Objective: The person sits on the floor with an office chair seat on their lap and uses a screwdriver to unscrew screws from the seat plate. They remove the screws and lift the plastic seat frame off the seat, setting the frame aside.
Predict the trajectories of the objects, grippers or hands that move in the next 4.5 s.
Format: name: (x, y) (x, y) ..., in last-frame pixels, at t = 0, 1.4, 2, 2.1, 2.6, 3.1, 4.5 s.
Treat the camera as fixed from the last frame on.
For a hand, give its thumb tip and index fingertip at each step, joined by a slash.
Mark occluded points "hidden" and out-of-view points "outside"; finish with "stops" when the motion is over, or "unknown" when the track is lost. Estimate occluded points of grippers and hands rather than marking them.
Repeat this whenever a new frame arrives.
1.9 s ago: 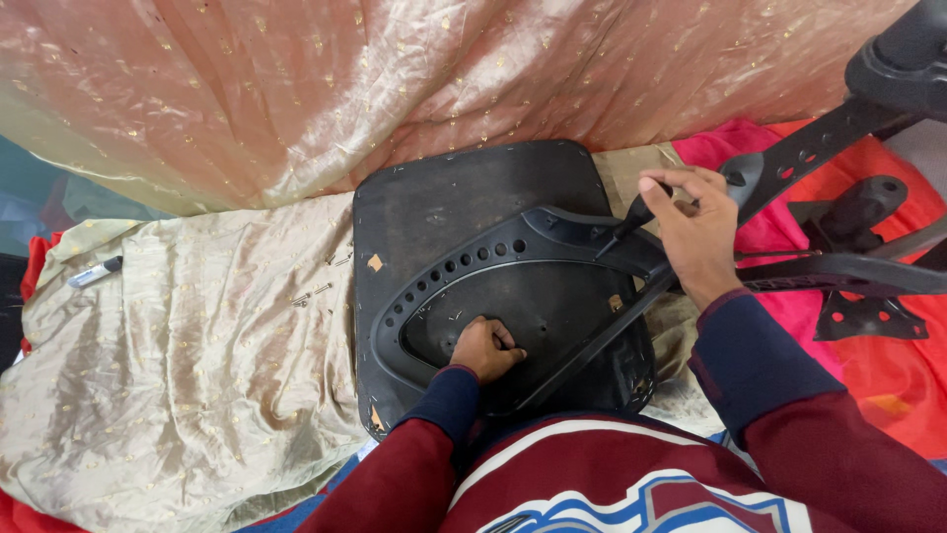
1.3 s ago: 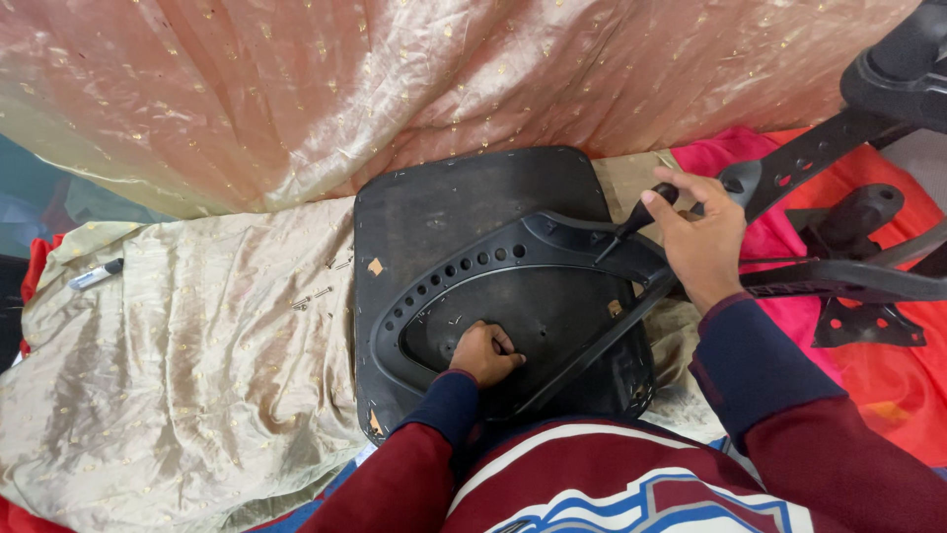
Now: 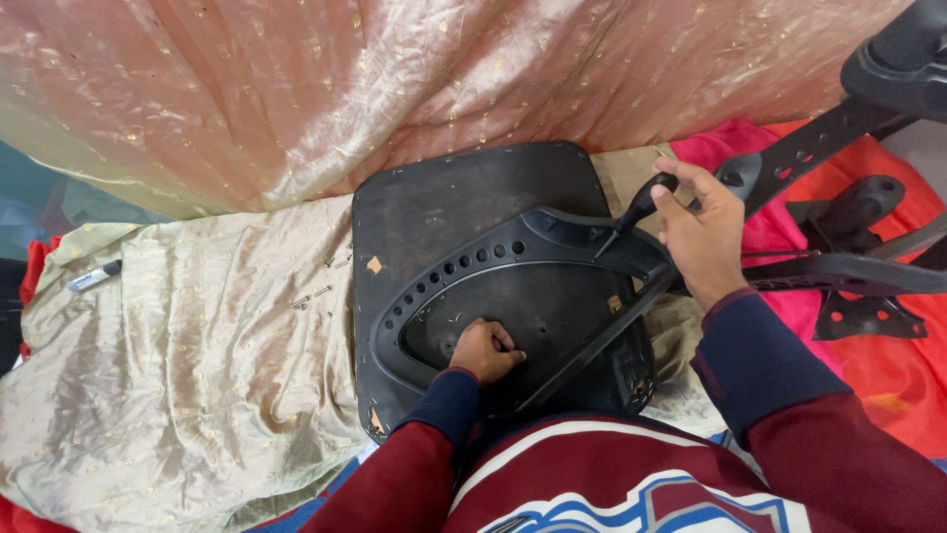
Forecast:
black-handled screwdriver: (633, 216) (632, 216) (628, 211) (634, 206) (646, 199) (606, 197) (617, 203)
left hand: (520, 358)/(506, 352) (521, 357)/(506, 352) (615, 179)/(609, 169) (645, 142)/(651, 156) (663, 192)/(659, 166) (622, 219)/(622, 175) (647, 232)/(646, 194)
right hand: (654, 190)/(656, 169) (642, 188)/(651, 165) (647, 197)/(645, 166) (650, 187)/(636, 173) (696, 115)/(674, 124) (622, 188)/(633, 162) (683, 189)/(693, 173)

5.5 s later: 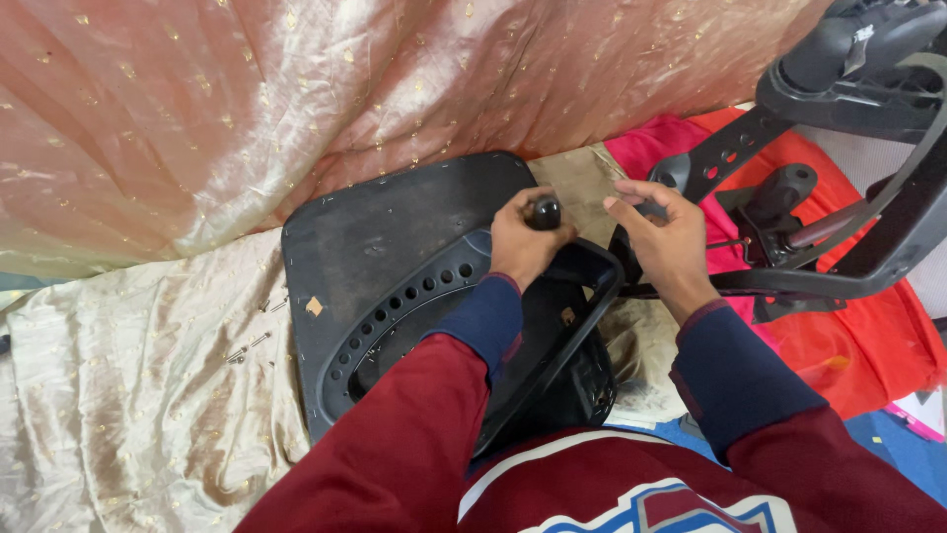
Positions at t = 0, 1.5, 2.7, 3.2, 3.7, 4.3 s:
black-handled screwdriver: (542, 218) (479, 301) (478, 297) (476, 297) (479, 297) (546, 250)
left hand: (571, 226)/(553, 193) (506, 284)/(501, 292) (505, 282)/(500, 291) (503, 282)/(500, 291) (506, 283)/(503, 292) (552, 271)/(538, 241)
right hand: (610, 205)/(616, 187) (536, 279)/(545, 271) (533, 280)/(544, 270) (535, 279)/(545, 272) (539, 279)/(549, 275) (553, 232)/(559, 229)

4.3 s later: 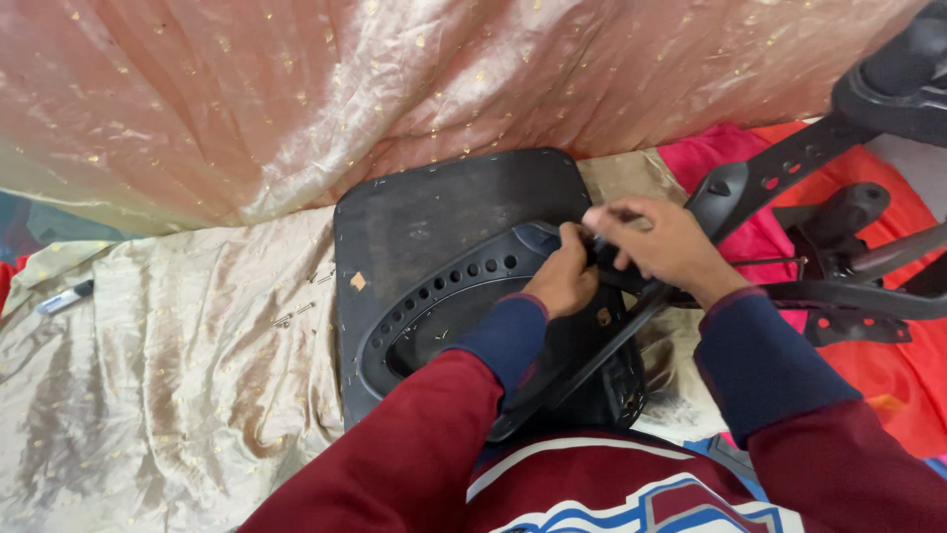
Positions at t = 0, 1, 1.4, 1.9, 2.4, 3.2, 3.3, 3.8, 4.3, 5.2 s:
black-handled screwdriver: (589, 246) (648, 242) (646, 244) (645, 248) (646, 250) (634, 232) (635, 230) (622, 225) (635, 227) (611, 209)
left hand: (592, 268)/(580, 236) (565, 309)/(584, 274) (562, 319)/(581, 271) (562, 323)/(580, 274) (564, 327)/(581, 276) (562, 333)/(577, 276) (563, 333)/(578, 276) (593, 267)/(602, 245) (611, 259)/(600, 243) (617, 260)/(604, 233)
right hand: (600, 227)/(605, 225) (665, 221)/(671, 220) (664, 222)/(670, 221) (661, 235)/(666, 226) (660, 256)/(654, 225) (651, 220)/(651, 183) (648, 216)/(652, 185) (647, 213)/(643, 182) (644, 211)/(647, 174) (622, 209)/(630, 169)

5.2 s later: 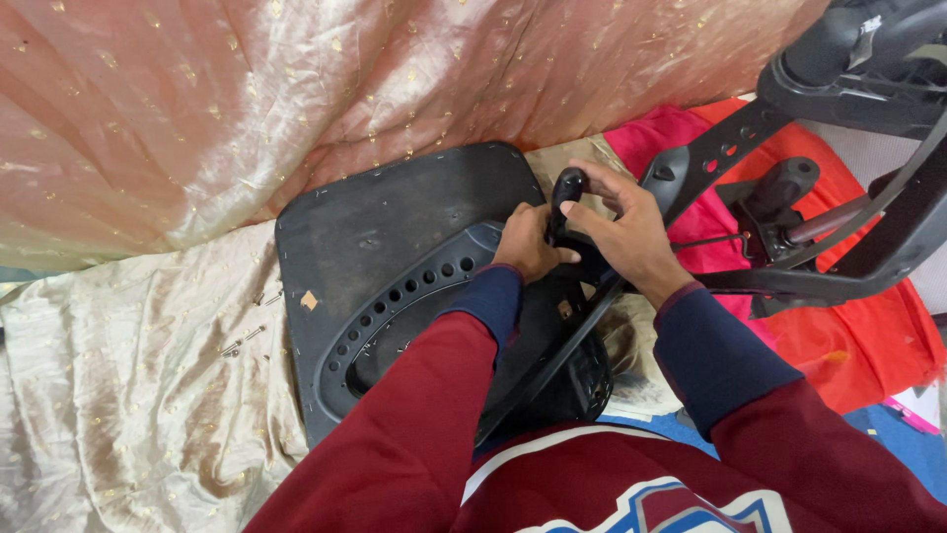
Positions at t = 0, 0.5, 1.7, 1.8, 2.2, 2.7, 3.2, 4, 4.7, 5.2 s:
black-handled screwdriver: (561, 209) (575, 214) (618, 256) (617, 256) (616, 261) (618, 260) (617, 263) (621, 264) (614, 329) (617, 335)
left hand: (572, 258)/(557, 231) (593, 251)/(567, 229) (552, 266)/(553, 264) (553, 267)/(554, 262) (556, 276)/(542, 264) (557, 272)/(540, 262) (554, 273)/(554, 271) (562, 286)/(563, 277) (556, 272)/(545, 266) (556, 273)/(544, 269)
right hand: (570, 209)/(575, 168) (580, 201)/(585, 168) (616, 217)/(620, 203) (615, 217)/(619, 203) (616, 219)/(619, 203) (617, 220)/(622, 204) (618, 220)/(623, 207) (620, 221)/(624, 208) (585, 277)/(586, 273) (581, 282)/(585, 276)

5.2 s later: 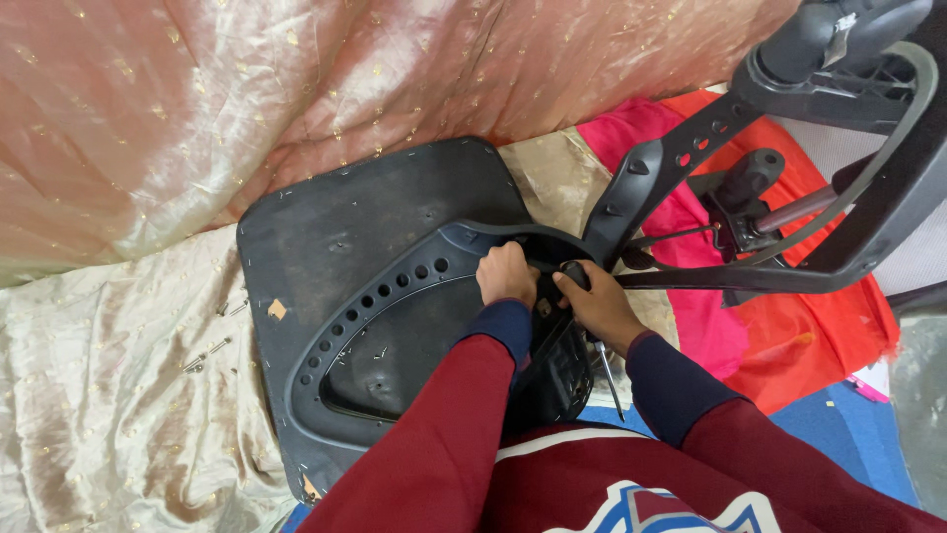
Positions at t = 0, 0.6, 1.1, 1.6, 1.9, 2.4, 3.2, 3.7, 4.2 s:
black-handled screwdriver: (595, 329) (598, 330) (604, 242) (568, 225) (565, 228) (562, 231) (558, 227) (544, 227) (550, 223)
right hand: (557, 277)/(561, 271) (561, 281)/(564, 276) (587, 203)/(600, 194) (563, 203)/(593, 183) (553, 209)/(583, 189) (550, 214)/(574, 199) (562, 223)/(562, 179) (556, 225)/(543, 181) (559, 219)/(553, 183)

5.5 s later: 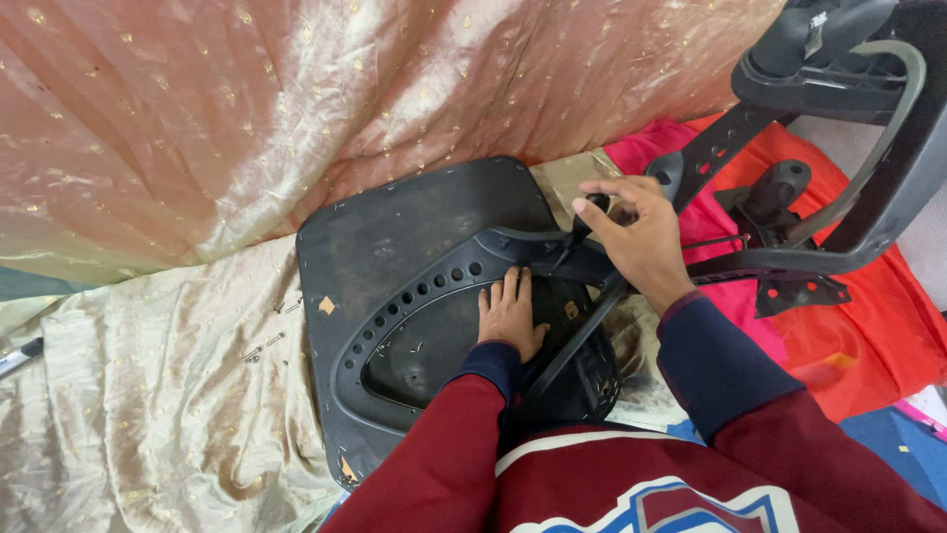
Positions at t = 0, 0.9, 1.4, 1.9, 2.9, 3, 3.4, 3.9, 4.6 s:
black-handled screwdriver: (579, 231) (596, 241) (588, 233) (589, 219) (595, 226) (595, 224) (596, 229) (624, 249) (618, 286)
left hand: (546, 329)/(522, 266) (545, 330)/(523, 266) (554, 271)/(556, 250) (575, 255)/(575, 228) (582, 262)/(586, 228) (580, 261)/(583, 235) (585, 266)/(581, 238) (558, 288)/(559, 267) (560, 279)/(560, 277)
right hand: (583, 207)/(586, 190) (609, 242)/(609, 224) (599, 217)/(602, 181) (601, 203)/(610, 175) (593, 204)/(601, 183) (594, 204)/(602, 184) (589, 211)/(595, 189) (610, 209)/(622, 188) (610, 246)/(622, 228)

